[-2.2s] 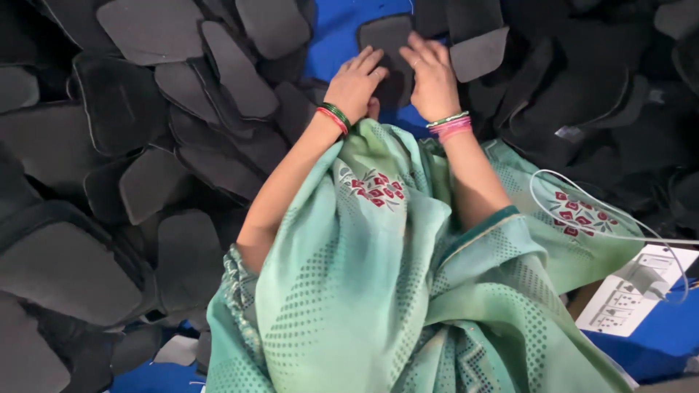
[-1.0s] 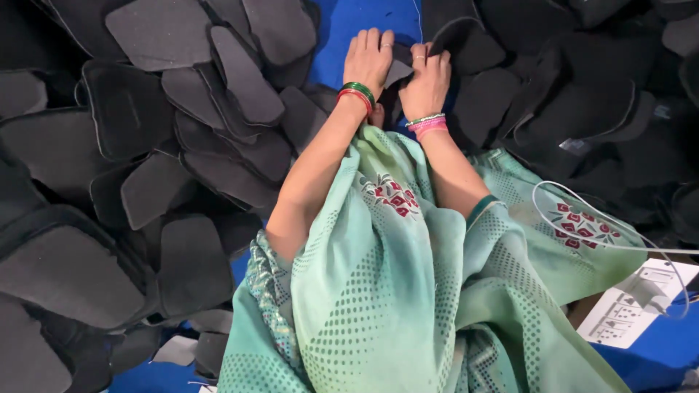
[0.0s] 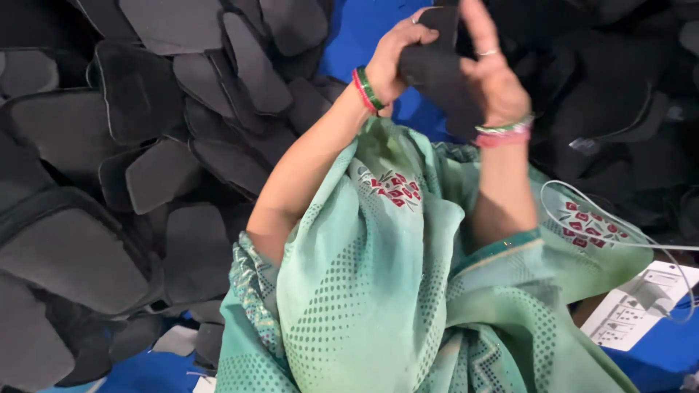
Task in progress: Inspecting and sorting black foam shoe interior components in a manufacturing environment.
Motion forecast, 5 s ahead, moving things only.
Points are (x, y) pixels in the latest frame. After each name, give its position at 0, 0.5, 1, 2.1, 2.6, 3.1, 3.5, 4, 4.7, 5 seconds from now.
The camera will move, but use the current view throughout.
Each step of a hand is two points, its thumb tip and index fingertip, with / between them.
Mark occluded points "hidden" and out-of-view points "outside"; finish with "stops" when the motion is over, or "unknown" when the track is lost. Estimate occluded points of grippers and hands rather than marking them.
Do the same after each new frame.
black foam shoe tongue with logo: (439, 66) (470, 146) (455, 142) (519, 140) (471, 183) (507, 129) (498, 136) hidden hidden hidden
left hand: (432, 40)/(445, 26) (482, 79)/(484, 93) (499, 45)/(488, 60) (517, 87)/(498, 80) (515, 148)/(500, 143) (482, 122)/(447, 161) (464, 175)/(430, 175) (405, 122)/(405, 90) (268, 110)/(257, 103) (296, 59)/(275, 52)
right hand: (474, 64)/(457, 8) (574, 111)/(476, 74) (496, 141)/(512, 110) (528, 162)/(476, 209) (486, 190)/(442, 193) (540, 138)/(506, 109) (524, 133)/(515, 114) (688, 218)/(698, 189) (540, 206)/(557, 197) (551, 177)/(581, 167)

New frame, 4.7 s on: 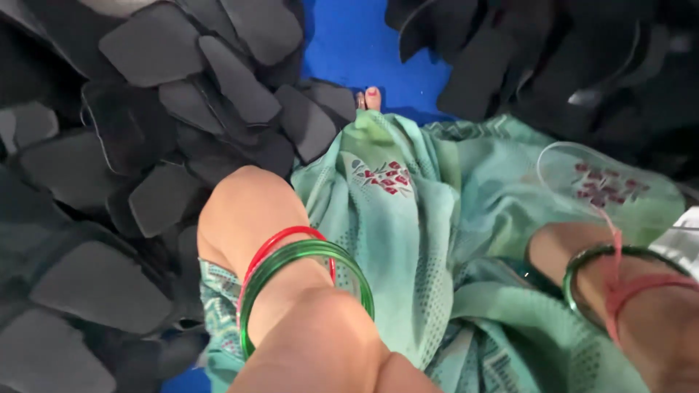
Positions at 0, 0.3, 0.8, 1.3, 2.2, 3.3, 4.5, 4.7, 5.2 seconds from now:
black foam shoe tongue with logo: (262, 24) (262, 24) (262, 24) (237, 37) (362, 46) (364, 60) (369, 59) (365, 63) (399, 67)
left hand: (251, 116)/(239, 111) (252, 61)/(230, 58) (118, 27)/(100, 51) (230, 27)/outside (334, 82)/(350, 70) (350, 65)/(347, 58) (355, 77)/(358, 57) (361, 66)/(363, 65) (400, 30)/(403, 30)
right hand: (547, 169)/(564, 156) (546, 137)/(575, 121) (521, 98)/(536, 85) (424, 58)/(413, 38) (389, 70)/(371, 45) (361, 95)/(369, 57) (377, 56)/(380, 42) (381, 56)/(380, 44) (419, 76)/(398, 21)

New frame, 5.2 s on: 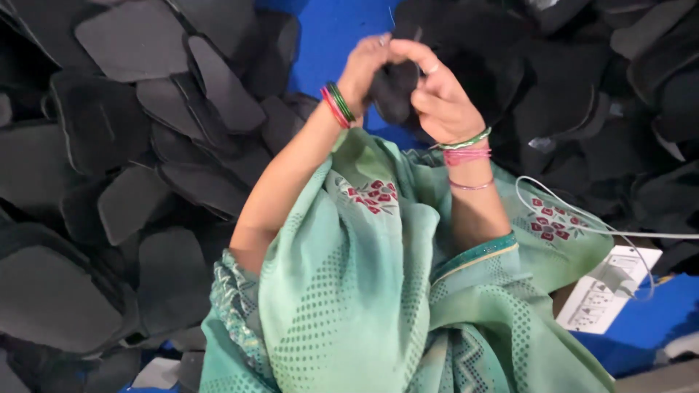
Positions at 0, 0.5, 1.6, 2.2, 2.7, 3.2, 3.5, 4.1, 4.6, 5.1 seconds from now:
black foam shoe tongue with logo: (394, 90) (423, 168) (471, 138) (466, 170) (498, 142) (463, 124) (441, 138) hidden hidden hidden
black foam shoe tongue with logo: (218, 26) (218, 26) (218, 26) (218, 26) (218, 26) (218, 26) (218, 26) (212, 6) (311, 8) (367, 49)
left hand: (398, 58)/(400, 58) (449, 109)/(449, 133) (473, 84)/(453, 91) (491, 108)/(473, 102) (477, 47)/(478, 52) (424, 171)/(441, 162) (414, 192)/(418, 194) (248, 27)/outside (297, 30)/(289, 20) (333, 83)/(348, 73)
right hand: (415, 98)/(399, 49) (529, 125)/(427, 93) (465, 172)/(420, 204) (453, 208)/(427, 197) (514, 175)/(480, 138) (494, 117)/(454, 113) (468, 119)/(440, 99) (608, 42)/(597, 25) (385, 108)/(380, 96) (383, 100)/(381, 78)

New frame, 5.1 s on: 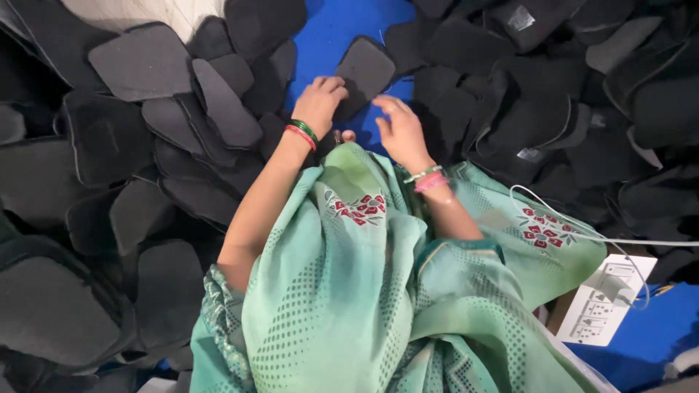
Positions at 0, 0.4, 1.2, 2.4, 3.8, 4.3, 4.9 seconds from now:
black foam shoe tongue with logo: (360, 74) (361, 83) (367, 95) (368, 94) (363, 98) (371, 98) (412, 128)
left hand: (331, 106)/(345, 95) (334, 117)/(349, 106) (353, 104)/(358, 85) (349, 101)/(352, 79) (360, 105)/(367, 90) (366, 77)/(372, 66) (402, 74)/(422, 72)
right hand: (379, 120)/(376, 100) (373, 116)/(368, 104) (375, 113)/(375, 88) (382, 110)/(387, 81) (379, 101)/(377, 79) (382, 108)/(389, 71) (427, 133)/(425, 75)

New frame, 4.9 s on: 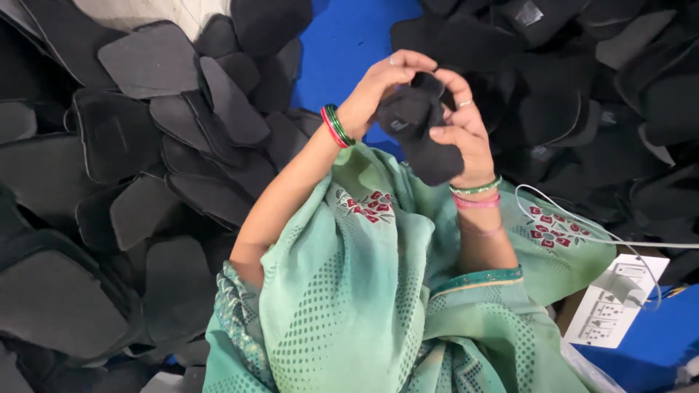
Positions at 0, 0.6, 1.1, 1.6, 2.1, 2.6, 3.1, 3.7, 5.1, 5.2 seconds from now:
black foam shoe tongue with logo: (421, 129) (405, 174) (407, 122) (450, 135) (447, 142) (436, 159) (457, 111) (448, 105) (436, 115) (423, 120)
left hand: (409, 72)/(429, 70) (455, 115)/(442, 129) (401, 50)/(402, 97) (457, 75)/(433, 93) (455, 85)/(431, 95) (457, 108)/(452, 102) (417, 67)/(421, 94) (429, 136)/(423, 143) (413, 162)/(404, 167) (418, 165)/(394, 175)
right hand: (434, 133)/(433, 73) (484, 128)/(401, 106) (476, 128)/(427, 108) (443, 155)/(433, 186) (457, 156)/(434, 179) (444, 170)/(423, 232) (494, 115)/(460, 94) (488, 88)/(461, 87) (484, 83)/(450, 62) (475, 81)/(440, 60)

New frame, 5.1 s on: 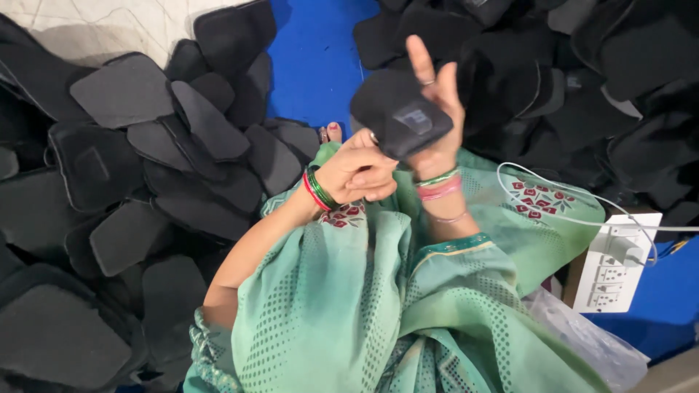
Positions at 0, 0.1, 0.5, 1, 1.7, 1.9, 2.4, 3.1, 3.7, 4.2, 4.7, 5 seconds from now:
black foam shoe tongue with logo: (400, 112) (387, 119) (385, 128) (382, 135) (381, 120) (387, 126) (400, 101) hidden hidden hidden hidden hidden
black foam shoe tongue with grey lining: (235, 36) (235, 36) (235, 36) (235, 36) (235, 36) (235, 36) (235, 36) (243, 43) (332, 81) (349, 97) (353, 100) (356, 101)
left hand: (385, 163)/(375, 170) (392, 165)/(370, 179) (394, 179)/(373, 195) (409, 190)/(393, 206) (380, 142)/(378, 169) (369, 111)/(373, 148) (347, 103)/(368, 104) (225, 56)/(196, 19) (333, 125)/(339, 94) (335, 116)/(336, 105) (334, 111)/(333, 83) (334, 93)/(331, 70)
right hand: (445, 71)/(405, 56) (434, 70)/(391, 58) (431, 46)/(385, 95) (415, 41)/(379, 100) (451, 45)/(389, 68) (429, 103)/(380, 86) (408, 115)/(410, 100) outside (359, 114)/(347, 100) (358, 117)/(352, 96) (362, 102)/(356, 84) (357, 112)/(356, 92)

